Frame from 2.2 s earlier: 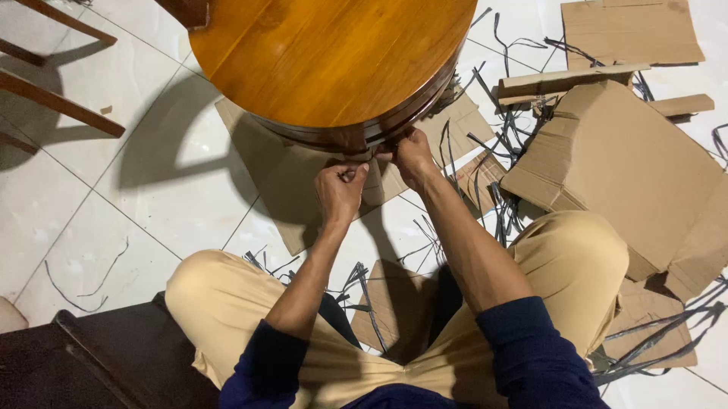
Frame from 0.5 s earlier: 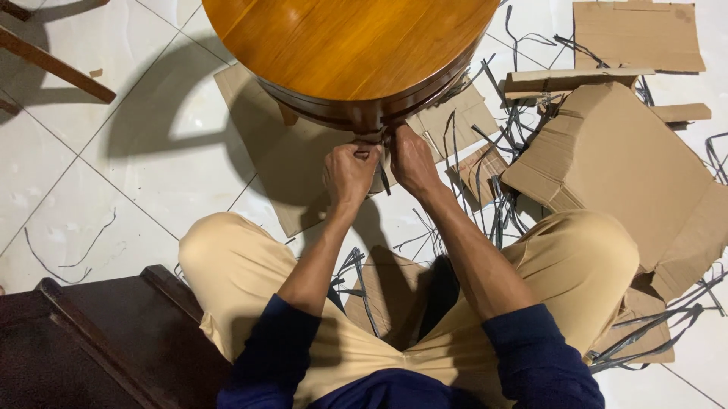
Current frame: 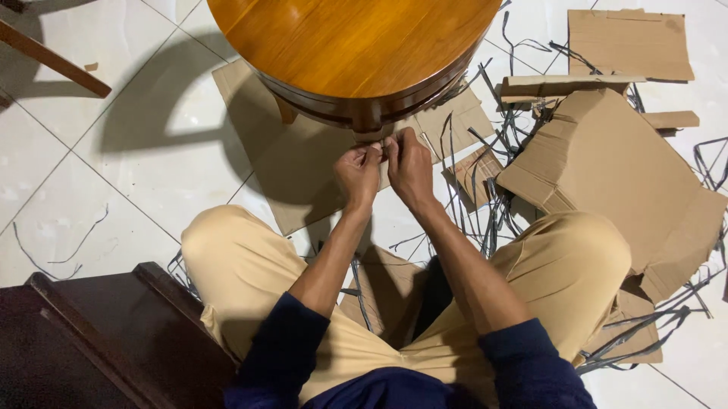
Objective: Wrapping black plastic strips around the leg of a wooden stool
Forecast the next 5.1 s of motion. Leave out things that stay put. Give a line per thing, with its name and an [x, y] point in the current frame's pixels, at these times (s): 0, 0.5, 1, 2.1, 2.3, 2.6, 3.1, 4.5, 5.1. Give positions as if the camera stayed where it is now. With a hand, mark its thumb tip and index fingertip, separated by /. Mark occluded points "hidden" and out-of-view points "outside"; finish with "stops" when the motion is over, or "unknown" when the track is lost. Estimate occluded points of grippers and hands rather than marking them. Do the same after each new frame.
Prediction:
left hand: [378, 147]/[373, 148] [381, 147]/[377, 147] [380, 150]/[373, 152] [379, 149]/[377, 151] [373, 149]/[373, 151] [377, 149]/[375, 149] [377, 147]/[377, 146] [378, 142]/[380, 146] [368, 143]/[348, 150]
right hand: [389, 140]/[392, 144] [386, 158]/[385, 162] [386, 149]/[387, 145] [384, 151]/[378, 142] [382, 148]/[380, 148] [380, 151]/[381, 150] [376, 148]/[380, 148] [389, 136]/[391, 137] [402, 126]/[402, 130]

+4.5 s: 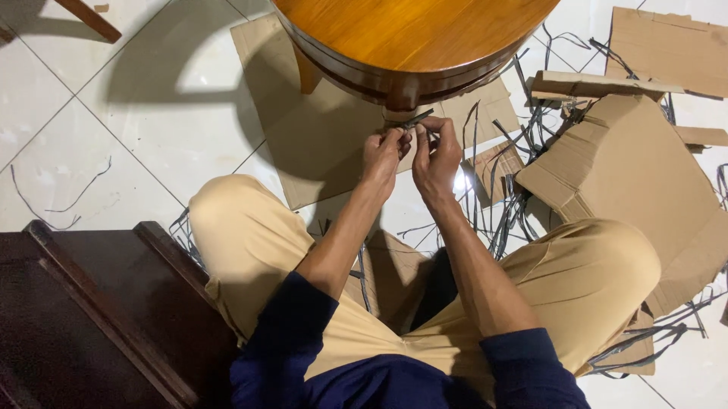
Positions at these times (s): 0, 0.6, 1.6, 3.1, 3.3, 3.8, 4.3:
black plastic strip: hidden hidden hidden [334, 167] [323, 162] [359, 171] hidden
left hand: [403, 130]/[404, 133] [393, 129]/[371, 134] [346, 146]/[338, 148] [327, 173]/[326, 162] [310, 161]/[311, 150] [295, 169]/[287, 168] [375, 105]/[372, 111]
right hand: [420, 124]/[421, 126] [434, 115]/[434, 119] [440, 150]/[433, 153] [343, 162]/[334, 164] [325, 176]/[325, 187] [440, 158]/[427, 152] [410, 120]/[407, 121]

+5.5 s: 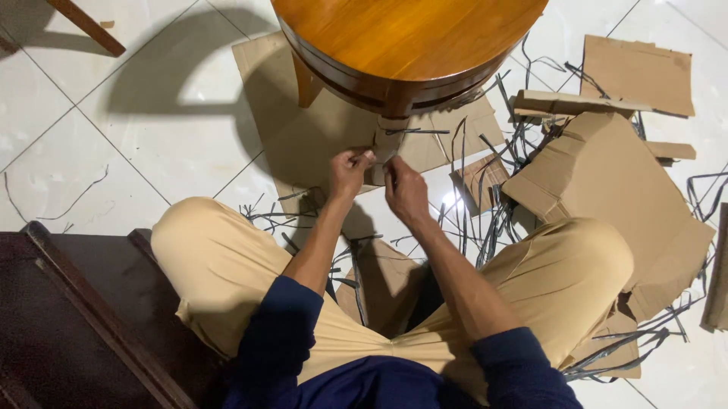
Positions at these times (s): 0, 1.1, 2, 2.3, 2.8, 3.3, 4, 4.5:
black plastic strip: [381, 165] hidden [394, 167] [397, 168] [397, 163] [397, 165] [400, 165] [403, 163]
left hand: [371, 154]/[367, 152] [365, 129]/[363, 122] [376, 160]/[384, 165] [390, 166]/[395, 169] [390, 157]/[397, 155] [396, 163]/[395, 160] [395, 155]/[396, 157] [400, 154]/[398, 157]
right hand: [386, 173]/[385, 171] [412, 138]/[412, 137] [410, 166]/[408, 163] [404, 168]/[402, 170] [395, 179]/[390, 186] [388, 181]/[383, 189] [407, 161]/[402, 171] [412, 170]/[404, 177]

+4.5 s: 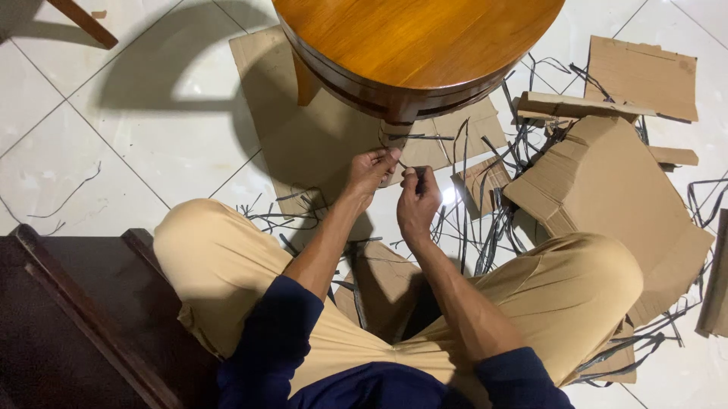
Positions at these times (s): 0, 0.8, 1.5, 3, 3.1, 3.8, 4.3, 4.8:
black plastic strip: [400, 164] [412, 164] [389, 176] [391, 158] [388, 159] [397, 145] [398, 158] [401, 153]
left hand: [398, 154]/[395, 156] [409, 168]/[405, 162] [388, 157]/[381, 168] [381, 169]/[380, 167] [379, 170]/[377, 167] [390, 147]/[383, 159] [392, 152]/[392, 158] [392, 153]/[390, 152]
right hand: [410, 171]/[402, 178] [425, 167]/[417, 174] [398, 165]/[393, 164] [425, 134]/[418, 133] [418, 131]/[413, 131] [415, 125]/[408, 124] [415, 145]/[414, 129] [412, 150]/[405, 157]

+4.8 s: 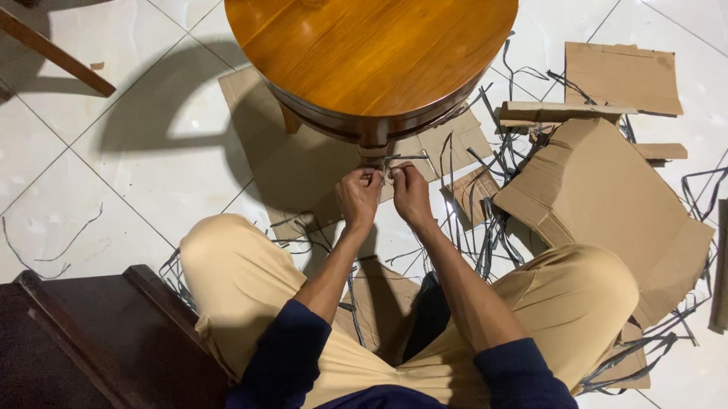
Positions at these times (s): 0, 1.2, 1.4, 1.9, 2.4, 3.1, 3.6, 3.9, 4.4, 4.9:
black plastic strip: [386, 174] [383, 186] [382, 186] [383, 183] [380, 172] [379, 172] [377, 171] [374, 172] stops
right hand: [397, 171]/[390, 178] [386, 177]/[386, 178] [391, 177]/[391, 183] [392, 174]/[393, 181] [388, 170]/[389, 175] [386, 172]/[383, 169] [384, 175]/[380, 167] [379, 178]/[377, 169] stops

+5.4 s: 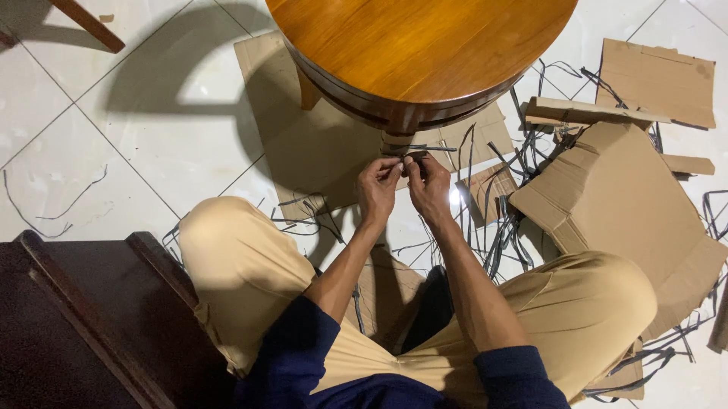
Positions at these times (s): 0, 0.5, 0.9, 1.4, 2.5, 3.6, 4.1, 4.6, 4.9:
black plastic strip: hidden hidden hidden [324, 209] [384, 205] hidden [415, 163] [397, 182] [398, 186]
left hand: [399, 169]/[398, 162] [387, 164]/[389, 169] [379, 187]/[372, 187] [347, 218]/[335, 213] [386, 191]/[381, 183] [379, 140]/[377, 133] [379, 145]/[372, 144] [375, 183]/[375, 190] [376, 195]/[380, 199]
right hand: [410, 159]/[404, 166] [425, 154]/[418, 159] [442, 165]/[445, 170] [371, 227]/[376, 219] [396, 195]/[395, 189] [417, 151]/[415, 153] [419, 155]/[417, 160] [417, 190]/[408, 180] [411, 194]/[408, 188]

